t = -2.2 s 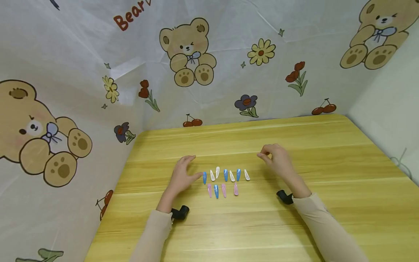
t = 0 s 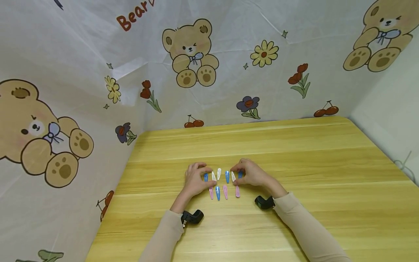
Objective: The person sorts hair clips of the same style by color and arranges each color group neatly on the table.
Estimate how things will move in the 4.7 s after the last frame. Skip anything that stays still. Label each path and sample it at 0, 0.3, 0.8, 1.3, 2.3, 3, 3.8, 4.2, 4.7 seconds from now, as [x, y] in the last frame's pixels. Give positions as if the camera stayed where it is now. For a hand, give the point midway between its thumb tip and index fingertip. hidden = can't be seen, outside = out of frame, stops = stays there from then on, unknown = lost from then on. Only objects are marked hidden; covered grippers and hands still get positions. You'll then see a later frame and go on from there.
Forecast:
white hair clip: [213, 176] [210, 170] [209, 150] stops
white hair clip: [233, 177] [234, 169] [222, 148] [219, 151] [216, 154] stops
white hair clip: [219, 173] [219, 173] [219, 173] [219, 173] [219, 173] [219, 173] [218, 173] [217, 173] [221, 154]
left hand: [217, 177] [214, 171] [212, 151] [214, 153] stops
right hand: [235, 178] [236, 170] [225, 149] [221, 152] [218, 154] [220, 161] [220, 175] [219, 176] [223, 156]

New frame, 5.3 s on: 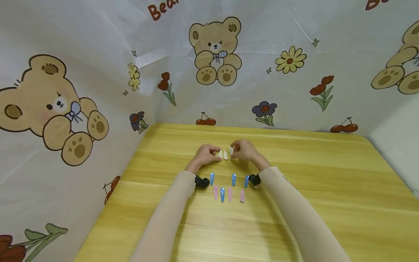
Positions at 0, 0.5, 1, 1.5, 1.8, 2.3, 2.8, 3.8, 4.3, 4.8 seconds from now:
right hand: [234, 152] [234, 154] [234, 155] [238, 153] [251, 160] [261, 174] [261, 183] [259, 185] stops

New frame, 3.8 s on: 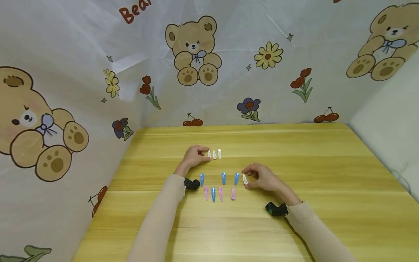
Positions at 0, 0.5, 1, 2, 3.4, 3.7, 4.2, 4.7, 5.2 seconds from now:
white hair clip: [245, 179] [244, 178] [243, 179] [240, 161] [223, 153] stops
left hand: [213, 154] [213, 154] [213, 154] [212, 154] [211, 154] [212, 154] [212, 154] [210, 152] [203, 163]
right hand: [247, 181] [245, 179] [245, 181] [243, 164] [225, 155] [225, 155] [228, 153] [243, 157] [244, 168]

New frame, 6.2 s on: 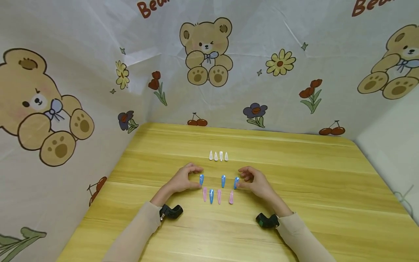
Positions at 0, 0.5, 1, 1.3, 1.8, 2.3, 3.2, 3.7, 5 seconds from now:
blue hair clip: [202, 180] [202, 180] [202, 179] [202, 180] [205, 172] [210, 168] stops
blue hair clip: [223, 181] [223, 181] [223, 181] [223, 181] [221, 173] [216, 168] stops
blue hair clip: [236, 183] [236, 183] [236, 183] [236, 183] [236, 183] [236, 183] [236, 183] [235, 183] [222, 168]
left hand: [206, 179] [206, 181] [206, 181] [207, 181] [209, 173] [214, 170] stops
right hand: [241, 179] [231, 181] [225, 184] [225, 184] [223, 176] [217, 170] [236, 176] [238, 185] [224, 169]

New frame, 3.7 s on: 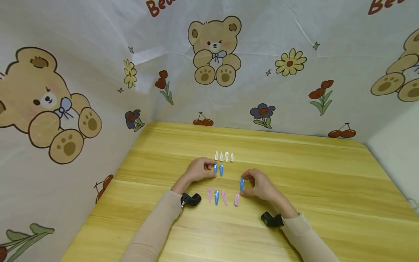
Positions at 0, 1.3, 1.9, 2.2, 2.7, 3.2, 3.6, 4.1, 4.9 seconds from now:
blue hair clip: [242, 185] [228, 169] stops
blue hair clip: [217, 196] [217, 196] [217, 196] [217, 196] [217, 196] [217, 197] [217, 197] [227, 179] [234, 169]
right hand: [244, 187] [230, 170] [231, 170] [230, 178] [219, 194] [218, 201] [219, 201] [229, 182] [236, 171]

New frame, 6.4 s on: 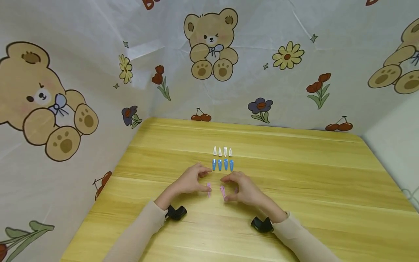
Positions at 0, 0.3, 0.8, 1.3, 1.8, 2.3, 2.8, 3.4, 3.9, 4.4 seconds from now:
pink hair clip: [209, 190] [209, 190] [209, 189] [210, 185] [213, 177] stops
pink hair clip: [223, 191] [223, 191] [223, 192] [223, 185] [221, 177] stops
left hand: [214, 181] [212, 191] [213, 192] [214, 188] [217, 180] stops
right hand: [225, 192] [224, 195] [224, 195] [224, 187] [223, 179] [221, 180] [221, 180] [237, 187] [237, 195] [237, 195]

